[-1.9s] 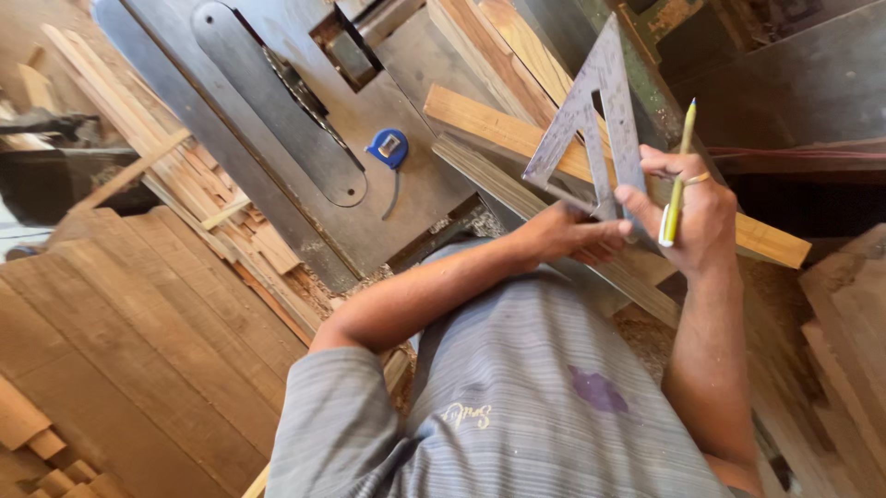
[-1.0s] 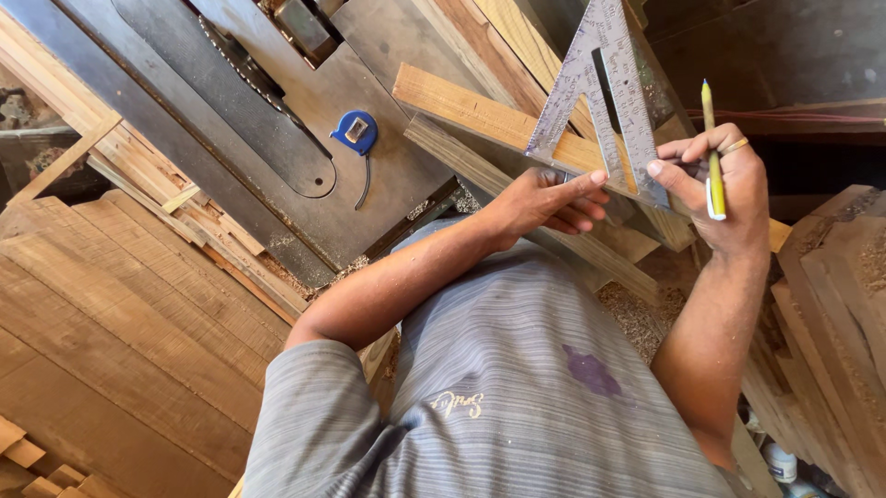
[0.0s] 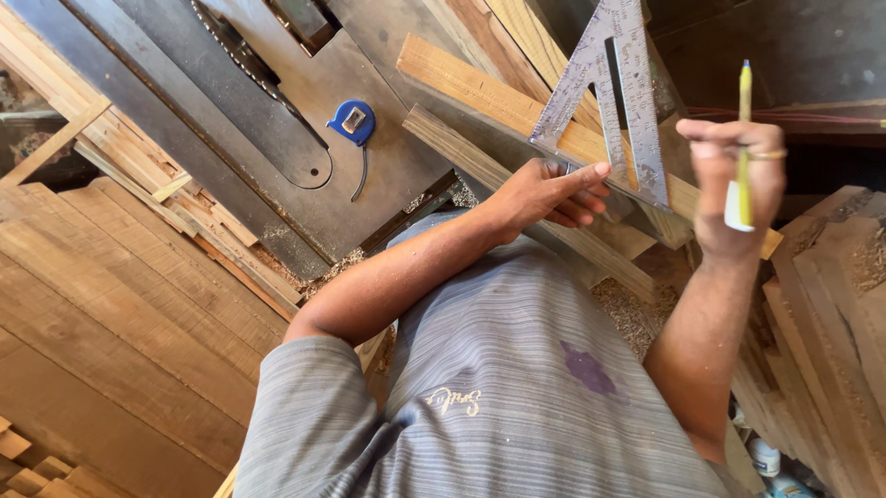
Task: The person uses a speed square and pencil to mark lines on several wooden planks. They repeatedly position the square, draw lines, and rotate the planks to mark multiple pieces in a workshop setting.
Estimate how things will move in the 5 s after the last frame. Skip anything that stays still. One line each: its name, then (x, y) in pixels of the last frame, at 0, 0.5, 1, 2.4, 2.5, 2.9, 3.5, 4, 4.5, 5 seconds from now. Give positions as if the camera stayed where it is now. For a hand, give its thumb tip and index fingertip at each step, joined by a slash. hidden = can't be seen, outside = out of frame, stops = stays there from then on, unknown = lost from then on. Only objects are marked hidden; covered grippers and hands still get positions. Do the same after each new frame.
metal speed square: (606, 100) (599, 66) (596, 58) (588, 83) (597, 92) (595, 90) (588, 85) (588, 67) (586, 44) (586, 35)
yellow-green pen: (743, 145) (632, 86) (607, 75) (672, 75) (695, 91) (681, 146) (676, 143) (626, 94) (601, 52) (594, 51)
left hand: (600, 167)/(598, 196) (598, 170)/(595, 197) (595, 166)/(594, 195) (595, 166)/(593, 195) (594, 167)/(591, 195) (588, 162)/(589, 192) stops
right hand: (708, 145)/(717, 134) (578, 105)/(576, 101) (558, 98)/(566, 102) (620, 67)/(621, 64) (672, 73)/(663, 60) (648, 142)/(660, 140) (640, 135)/(653, 129) (565, 106)/(561, 101) (547, 80)/(557, 83) (544, 81)/(554, 84)

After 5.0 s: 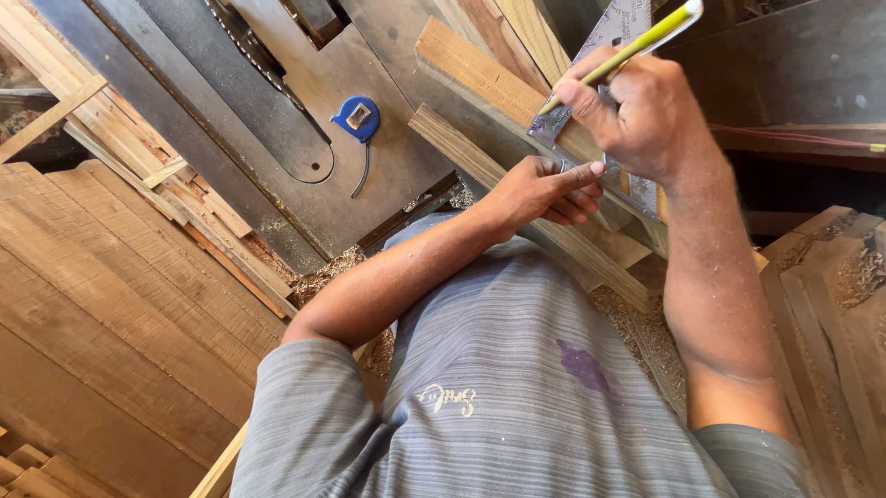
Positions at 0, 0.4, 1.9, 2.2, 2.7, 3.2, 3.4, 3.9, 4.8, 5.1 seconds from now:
metal speed square: (606, 41) (584, 77) (562, 60) (558, 60) (538, 42) (524, 44) (522, 42) (520, 48) (494, 51) (271, 55)
yellow-green pen: (619, 58) (622, 46) (648, 157) (657, 157) (585, 49) (580, 18) (586, 12) (572, 16) (808, 178) (730, 189)
orange-brown plank with pen marks: (581, 142) (583, 142) (583, 147) (583, 147) (576, 149) (576, 147) (575, 147) (574, 147) (624, 151) (639, 140)
left hand: (594, 167)/(590, 196) (594, 168)/(590, 197) (552, 136)/(554, 168) (552, 136)/(552, 167) (546, 136)/(549, 167) (547, 139)/(547, 170) (546, 139)/(547, 170) (543, 140)/(544, 171) (455, 116)/(473, 135) (271, 100)/(304, 115)
right hand: (566, 84)/(574, 88) (577, 74)/(587, 81) (610, 151)/(627, 148) (626, 151)/(643, 131) (538, 57)/(539, 61) (534, 29)/(545, 42) (552, 27)/(551, 33) (527, 30)/(536, 42) (767, 167)/(782, 146) (659, 207)/(709, 184)

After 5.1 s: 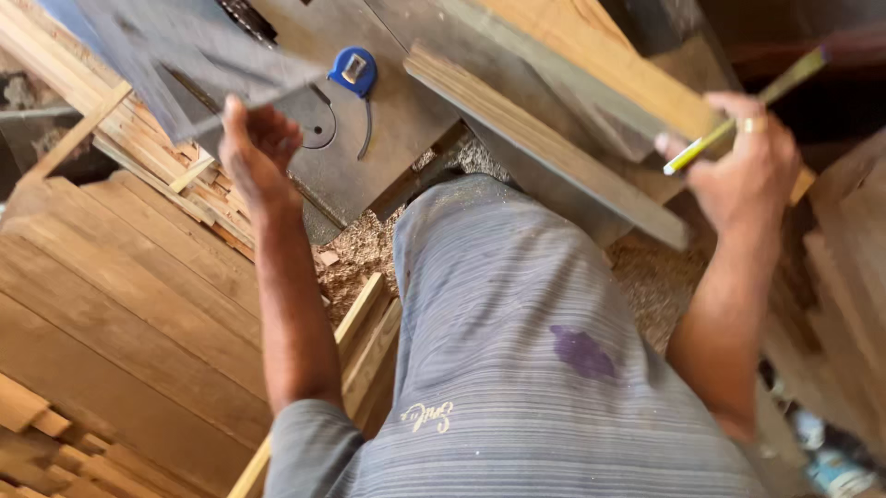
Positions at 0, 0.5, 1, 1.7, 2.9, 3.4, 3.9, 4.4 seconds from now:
metal speed square: (194, 62) (295, 101) (284, 126) stops
yellow-green pen: (741, 115) (778, 171) (694, 258) (700, 302) (678, 278) (666, 257) (656, 252) (672, 260)
orange-brown plank with pen marks: (623, 76) (684, 125) (586, 139) (590, 123) (558, 170) (534, 158) (524, 147) (543, 162)
dark-grained wooden plank: (543, 145) (543, 145) (543, 145) (543, 145) (543, 145) (541, 131) (532, 116) (552, 135)
left hand: (228, 106)/(268, 114) (302, 136)/(333, 159) (610, 218)/(599, 167) (561, 183)/(550, 137) (515, 177)/(556, 105) (506, 162)/(537, 89) (499, 148)/(531, 79) (520, 165)/(562, 107)
right hand: (659, 150)/(715, 113) (690, 180)/(746, 171) (639, 243)/(666, 232) (687, 281)/(682, 275) (671, 256)/(687, 258) (666, 233)/(675, 226) (657, 231)/(660, 223) (681, 231)/(678, 225)

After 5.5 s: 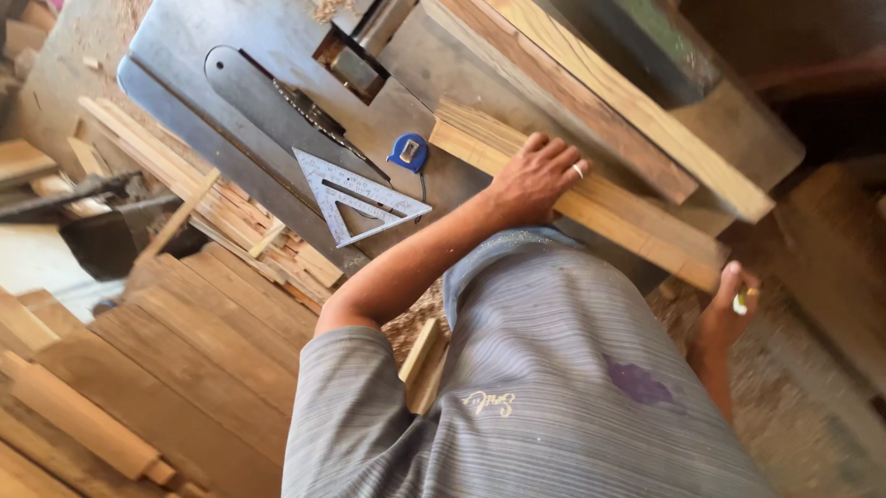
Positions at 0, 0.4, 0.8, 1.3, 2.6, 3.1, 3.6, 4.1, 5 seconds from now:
yellow-green pen: (741, 299) (733, 296) (744, 297) (761, 281) (837, 280) (866, 269) (880, 294) (844, 290) (787, 278)
orange-brown plank with pen marks: (570, 208) (559, 200) (550, 214) (553, 201) stops
dark-grained wooden plank: (584, 187) (563, 176) (538, 182) (548, 149) (707, 104) (743, 117) (649, 145) (618, 141) (639, 94)
left hand: (554, 214)/(587, 162) (548, 217)/(581, 157) (410, 98)/(411, 114) (423, 55)/(443, 79) (457, 49)/(449, 56) (467, 2)/(448, 44) (469, 24)/(452, 61) (468, 27)/(455, 65) (366, 3)/(397, 9)
right hand: (735, 272)/(725, 272) (724, 263)/(715, 268) (720, 261)/(724, 260) (737, 247)/(736, 256) (787, 263)/(823, 246) (808, 239)/(830, 227) (806, 295)/(834, 239) (786, 263)/(805, 234) (691, 306)/(760, 250)

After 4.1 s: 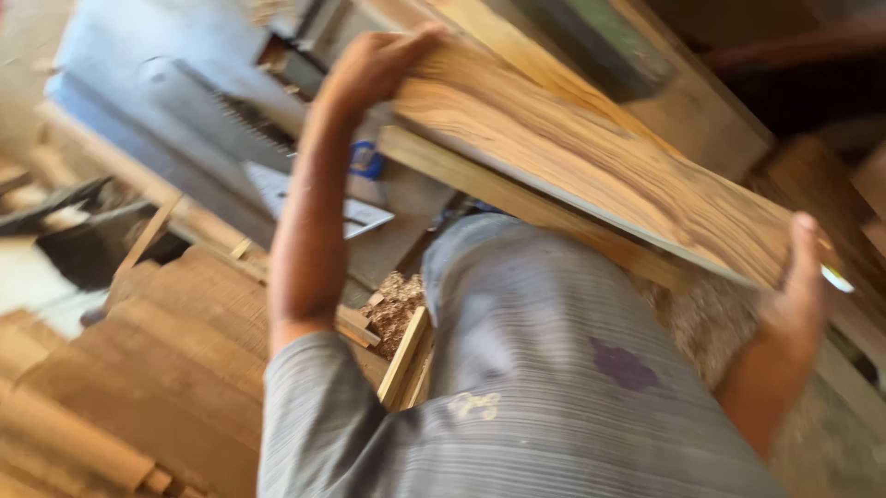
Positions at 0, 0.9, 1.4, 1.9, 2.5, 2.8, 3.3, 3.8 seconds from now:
yellow-green pen: (833, 277) (777, 303) (711, 317) (752, 272) (765, 289) (753, 277) (747, 284) (733, 280)
dark-grained wooden plank: (595, 166) (510, 164) (489, 163) (520, 150) (575, 202) (572, 200) (555, 201) (543, 197)
left hand: (428, 34)/(418, 72) (313, 13)/(350, 13) (282, 29)/(319, 16) (258, 46)/(306, 35) (403, 77)/(408, 110) (421, 94)/(411, 129) (414, 94)/(426, 126) (368, 89)/(415, 119)
right hand: (775, 251)/(794, 221) (681, 330)/(748, 278) (653, 310)/(670, 301) (670, 277)/(719, 254) (712, 289)/(742, 276) (712, 281)/(735, 259) (720, 283)/(728, 247) (702, 262)/(714, 241)

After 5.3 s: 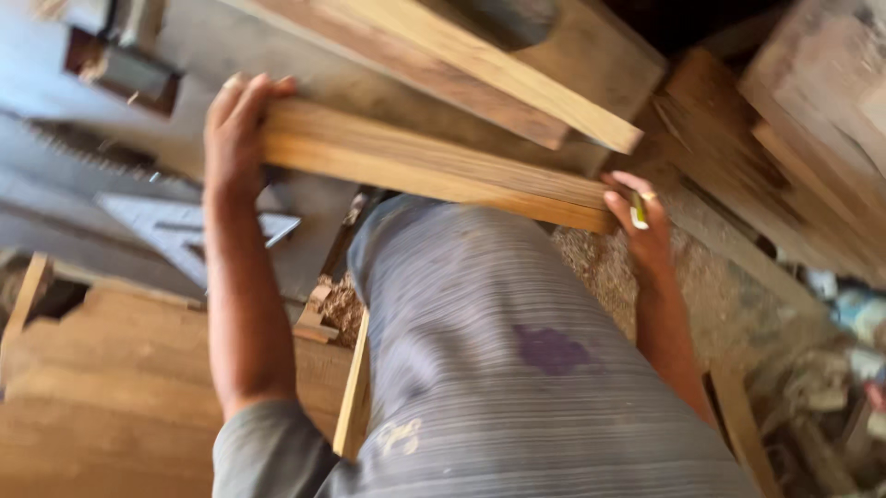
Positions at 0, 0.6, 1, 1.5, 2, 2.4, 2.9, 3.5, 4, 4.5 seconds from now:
yellow-green pen: (637, 209) (639, 210) (638, 212) (643, 221) (622, 202) (633, 190) (638, 194) (636, 187) (633, 184) (628, 176)
orange-brown plank with pen marks: (436, 183) (440, 184) (441, 182) (441, 173) (439, 178) (439, 178) (427, 180) (435, 185) (421, 182) (416, 167)
dark-grained wooden plank: (440, 155) (445, 153) (447, 152) (444, 142) (411, 132) (406, 125) (413, 135) (430, 137) (411, 137) (405, 116)
left hand: (261, 83)/(281, 95) (266, 83)/(273, 92) (266, 81)/(276, 85) (253, 70)/(259, 88) (234, 58)/(222, 65) (229, 49)/(204, 64) (210, 78)/(212, 73) (228, 66)/(230, 58) (290, 89)/(237, 44) (395, 140)/(420, 90)
right hand: (609, 198)/(614, 177) (615, 193)/(610, 185) (614, 195)/(611, 179) (618, 196)/(613, 196) (598, 193)/(598, 177) (610, 183)/(607, 168) (621, 173)/(619, 161) (619, 177)/(613, 174) (612, 178)/(609, 168) (594, 183)/(609, 163)

